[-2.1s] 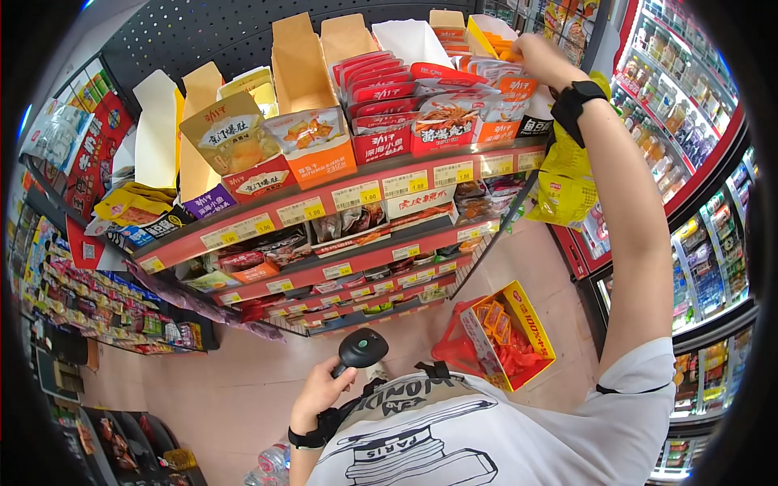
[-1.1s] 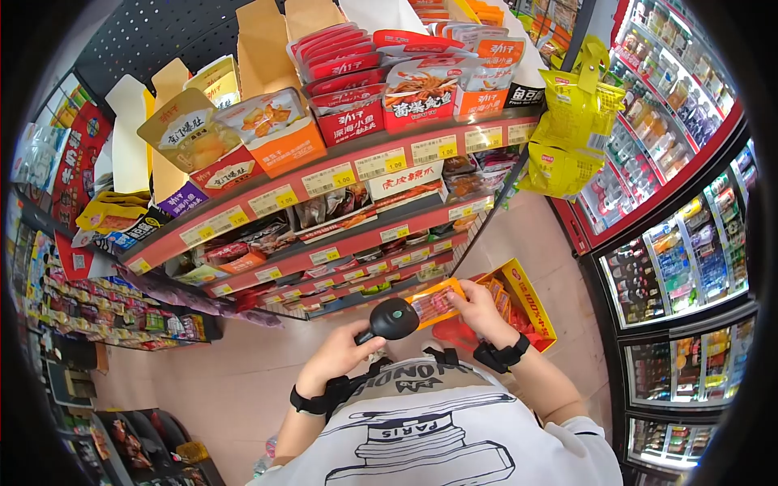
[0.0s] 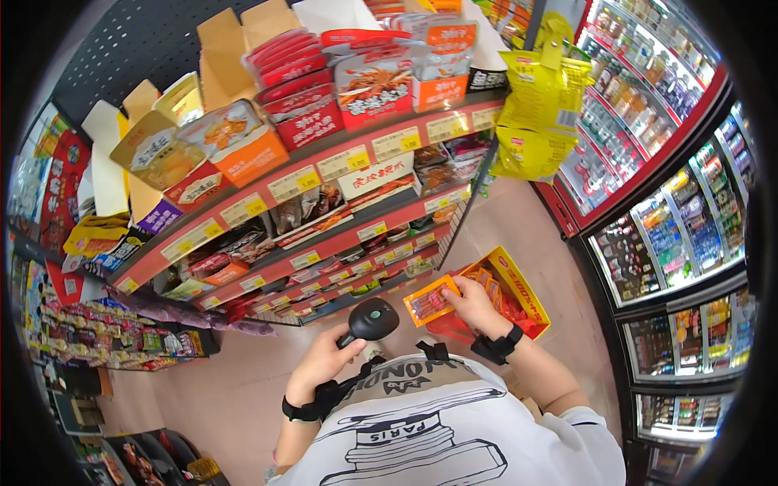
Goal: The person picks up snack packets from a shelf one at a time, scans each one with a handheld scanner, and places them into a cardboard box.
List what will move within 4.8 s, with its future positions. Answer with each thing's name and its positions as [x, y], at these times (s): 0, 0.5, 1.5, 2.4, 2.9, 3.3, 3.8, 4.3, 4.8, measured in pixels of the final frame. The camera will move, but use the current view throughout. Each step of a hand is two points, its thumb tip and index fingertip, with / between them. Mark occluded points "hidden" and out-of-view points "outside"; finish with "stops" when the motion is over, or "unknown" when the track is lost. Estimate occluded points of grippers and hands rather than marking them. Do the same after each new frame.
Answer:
black handheld barcode scanner: [371, 321] [360, 323] [339, 328] [325, 338] [352, 324] [366, 323] [372, 323] [381, 326] [380, 337]
orange snack packet: [433, 300] [498, 300] hidden hidden hidden hidden hidden hidden hidden
orange snack packet: hidden hidden outside outside [460, 247] [418, 303] [417, 307] [439, 306] [496, 297]
right hand: [445, 291]/[445, 288] [507, 298]/[500, 295] outside outside [474, 233]/[477, 227] [424, 289]/[427, 283] [423, 292]/[425, 283] [449, 292]/[451, 285] [502, 293]/[498, 295]

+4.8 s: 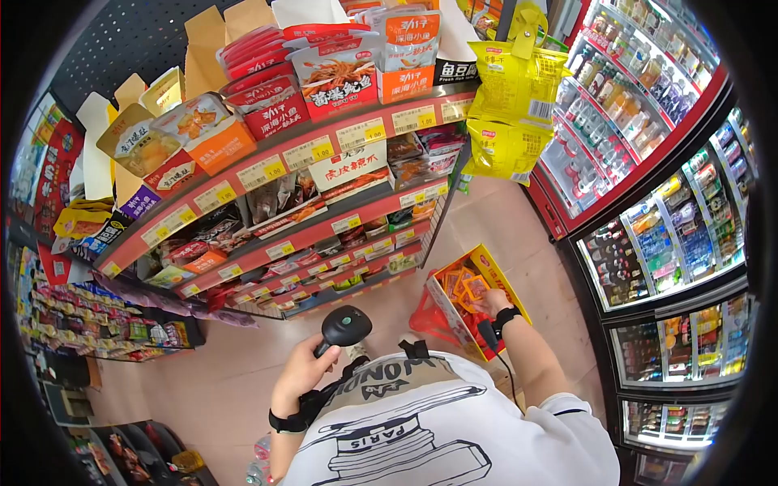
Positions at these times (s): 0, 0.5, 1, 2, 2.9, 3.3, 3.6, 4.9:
black handheld barcode scanner: [345, 328] [333, 328] [296, 337] [289, 337] [321, 321] [322, 325] [320, 325] [311, 323]
orange snack packet: hidden hidden outside outside [383, 297] [379, 301] [384, 300] hidden
left hand: [340, 348]/[338, 349] [329, 350]/[326, 345] [295, 358]/[297, 362] [287, 358]/[289, 357] [315, 343]/[314, 342] [317, 346]/[317, 345] [316, 346]/[316, 346] [307, 344]/[306, 345]
right hand: [481, 292]/[477, 294] [452, 214]/[446, 202] outside outside [394, 285]/[390, 284] [389, 288]/[388, 288] [394, 289]/[393, 288] [445, 17]/[433, 14]

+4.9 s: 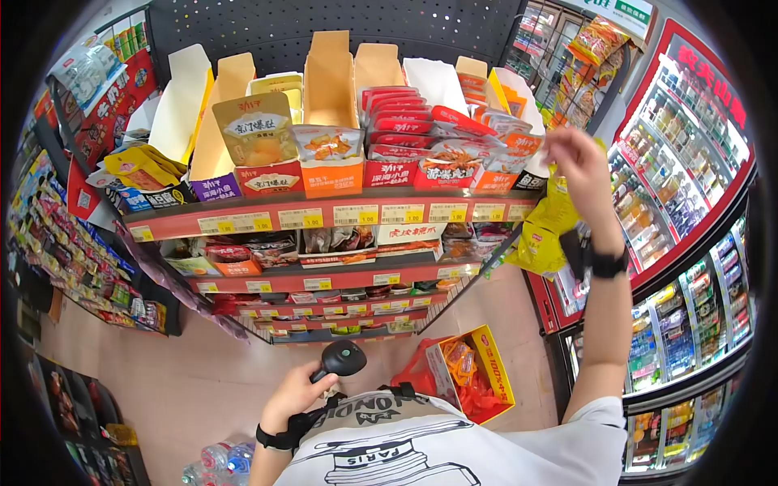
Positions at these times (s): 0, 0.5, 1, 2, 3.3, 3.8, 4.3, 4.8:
black handheld barcode scanner: [342, 360] [317, 363] [322, 362] [361, 360] [419, 367] [433, 372] [447, 375] [452, 379]
pair of orange snack packets: hidden [514, 98] [521, 103] [452, 334] [430, 363] [446, 366] [453, 371] [460, 381]
left hand: [335, 378]/[328, 378] [310, 380]/[309, 385] [315, 379]/[313, 383] [354, 376]/[348, 376] [415, 383]/[404, 375] [431, 388]/[417, 381] [445, 390]/[429, 385] [448, 393]/[435, 387]
right hand: [552, 149]/[544, 143] [527, 105]/[516, 93] [520, 111]/[524, 107] [473, 321]/[465, 321] [434, 353]/[422, 350] [453, 358]/[441, 359] [459, 360]/[449, 360] [467, 368]/[457, 372]

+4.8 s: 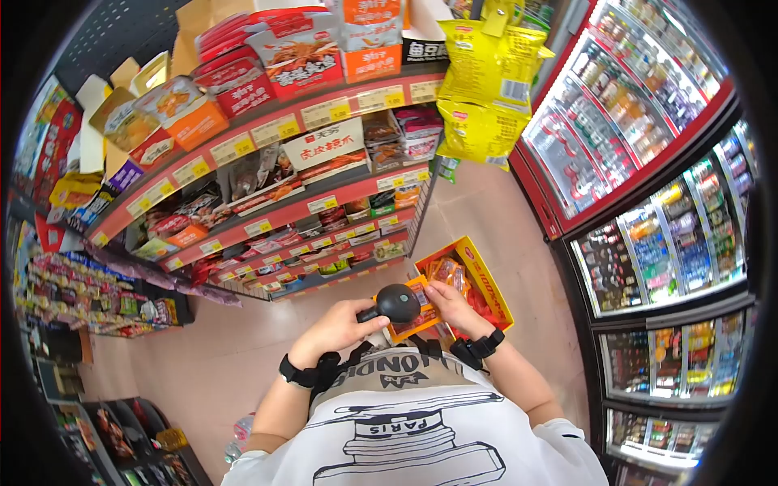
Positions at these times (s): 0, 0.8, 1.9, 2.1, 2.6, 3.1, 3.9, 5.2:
black handheld barcode scanner: [395, 304] [380, 330] [457, 332] [452, 324] [452, 303] [485, 311] [474, 335] [477, 328]
pair of orange snack packets: [422, 305] [455, 307] [483, 319] [480, 312] [480, 295] [497, 285] [493, 304] [477, 287]
left hand: [387, 322]/[380, 316] [372, 346]/[367, 346] [456, 350]/[444, 352] [449, 338]/[438, 342] [451, 318]/[441, 320] [495, 327]/[482, 331] [482, 353]/[470, 358] [492, 337]/[481, 340]
right hand: [425, 289]/[417, 294] [460, 307]/[463, 302] [493, 313]/[489, 302] [492, 305]/[487, 293] [491, 288]/[487, 279] [505, 275]/[497, 271] [500, 289]/[492, 287] [479, 271]/[472, 271]

